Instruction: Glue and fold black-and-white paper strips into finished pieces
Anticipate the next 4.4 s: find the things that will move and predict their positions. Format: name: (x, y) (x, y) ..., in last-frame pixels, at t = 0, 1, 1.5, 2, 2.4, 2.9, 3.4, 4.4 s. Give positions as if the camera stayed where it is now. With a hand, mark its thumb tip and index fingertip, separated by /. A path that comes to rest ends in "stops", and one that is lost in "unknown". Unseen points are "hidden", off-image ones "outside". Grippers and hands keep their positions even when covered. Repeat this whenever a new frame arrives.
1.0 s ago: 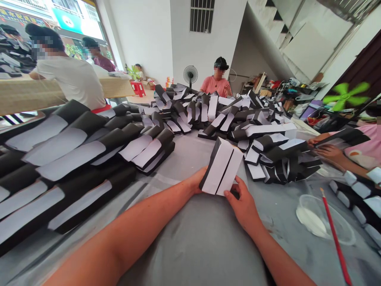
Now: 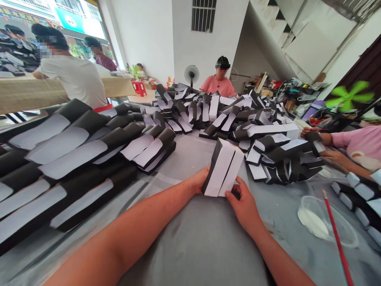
joined pair of black-and-white paper pieces: (223, 168) (222, 162) (222, 164) (224, 168) (224, 167) (224, 168) (218, 164) (209, 152)
left hand: (226, 171)/(234, 176) (226, 167)/(226, 170) (213, 165)/(213, 169) (211, 168)/(213, 172) (211, 169)/(213, 173) (211, 170)/(213, 172) (210, 164)/(210, 167) (203, 152)/(201, 154)
right hand: (227, 191)/(230, 176) (229, 190)/(233, 175) (235, 186)/(240, 175) (243, 182)/(240, 176) (242, 181)/(240, 177) (242, 182)/(239, 177) (241, 182)/(241, 177) (236, 182)/(235, 177)

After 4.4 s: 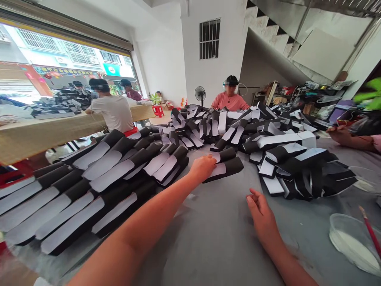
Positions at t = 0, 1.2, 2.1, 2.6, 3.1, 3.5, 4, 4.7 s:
joined pair of black-and-white paper pieces: (219, 165) (184, 161) (172, 131) (171, 134) (169, 137) stops
folded black-and-white paper piece: hidden hidden (224, 147) (224, 147) (224, 147) (224, 147) (228, 151) (238, 162)
left hand: (214, 165)/(212, 168) (179, 160)/(178, 164) (170, 133)/(167, 132) unknown
right hand: (249, 196)/(248, 190) (245, 198)/(244, 193) (244, 200)/(244, 194) (243, 201)/(242, 193) (242, 203)/(241, 193) (241, 205)/(239, 193) (240, 206)/(237, 192) (240, 205)/(239, 190)

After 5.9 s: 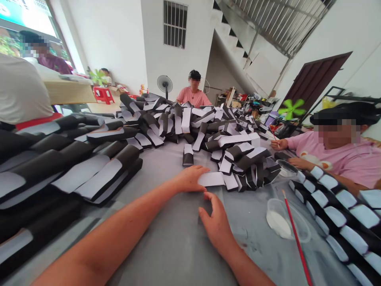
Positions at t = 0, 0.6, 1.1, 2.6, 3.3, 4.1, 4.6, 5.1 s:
folded black-and-white paper piece: (208, 180) (207, 171) (208, 174) (212, 176) (209, 177) (204, 182) (203, 188) (202, 190)
folded black-and-white paper piece: (188, 156) (188, 156) (188, 156) (183, 161) (187, 179) (187, 185) (190, 190) (189, 191)
left hand: (205, 190)/(210, 172) (208, 168)/(209, 167) (208, 172)/(209, 171) (169, 161)/(181, 157) (181, 170)/(192, 168) (188, 160)/(190, 161) (196, 168)/(196, 165) (197, 169)/(198, 165)
right hand: (203, 210)/(203, 195) (204, 209)/(203, 191) (204, 209)/(206, 191) (205, 207)/(206, 194) (203, 204)/(205, 196) (203, 206)/(204, 195) (206, 203)/(204, 206) (207, 204)/(203, 206)

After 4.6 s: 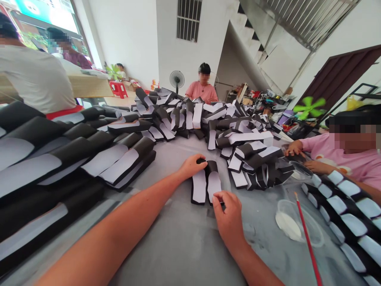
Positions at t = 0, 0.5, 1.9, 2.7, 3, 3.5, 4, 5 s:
folded black-and-white paper piece: (214, 182) (213, 184) (214, 183) (215, 181) (222, 176) (223, 173) (223, 175) (219, 170)
folded black-and-white paper piece: (199, 183) (199, 184) (193, 180) (194, 179) stops
left hand: (205, 163)/(206, 159) (206, 164)/(207, 160) (201, 165)/(206, 159) (203, 162)/(206, 157) (209, 158)/(208, 151) (227, 178)/(224, 173) (227, 180)/(223, 174) (223, 178)/(218, 168)
right hand: (215, 197)/(213, 200) (216, 197)/(212, 199) (209, 204)/(207, 200) (215, 199)/(212, 202) (229, 193)/(225, 194) (227, 193)/(223, 193) (224, 194)/(229, 183) (307, 208)/(303, 211)

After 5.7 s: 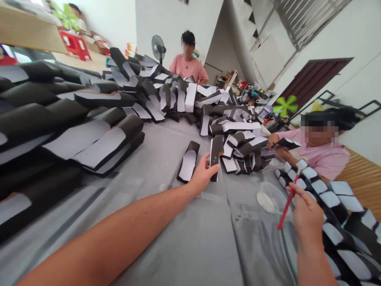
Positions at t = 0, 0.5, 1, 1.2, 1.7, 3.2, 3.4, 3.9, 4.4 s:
red glue brush: (289, 198) (296, 180) (264, 170) (265, 170) (266, 172) stops
right hand: (294, 194)/(288, 184) (299, 176)/(295, 175) (257, 162)/(254, 167) (257, 163)/(255, 167) (254, 168)/(256, 166) (252, 170)/(254, 170) stops

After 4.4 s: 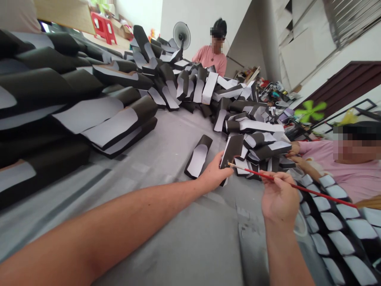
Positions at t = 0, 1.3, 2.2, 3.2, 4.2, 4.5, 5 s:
folded black-and-white paper piece: (231, 157) (232, 158) (225, 154) (226, 153) (228, 156) (229, 151) (224, 165)
red glue brush: (290, 184) (289, 185) (313, 235) (299, 230) stops
left hand: (231, 170)/(232, 156) (231, 172)/(234, 155) (227, 164)/(227, 154) (228, 164)/(228, 154) (231, 165)/(230, 155) (231, 162)/(232, 156) (206, 140)/(207, 138)
right hand: (274, 179)/(275, 178) (273, 179)/(275, 179) (307, 220)/(299, 208) (308, 222)/(289, 204) (240, 194)/(240, 179) (222, 178)/(221, 179) (219, 184)/(215, 183)

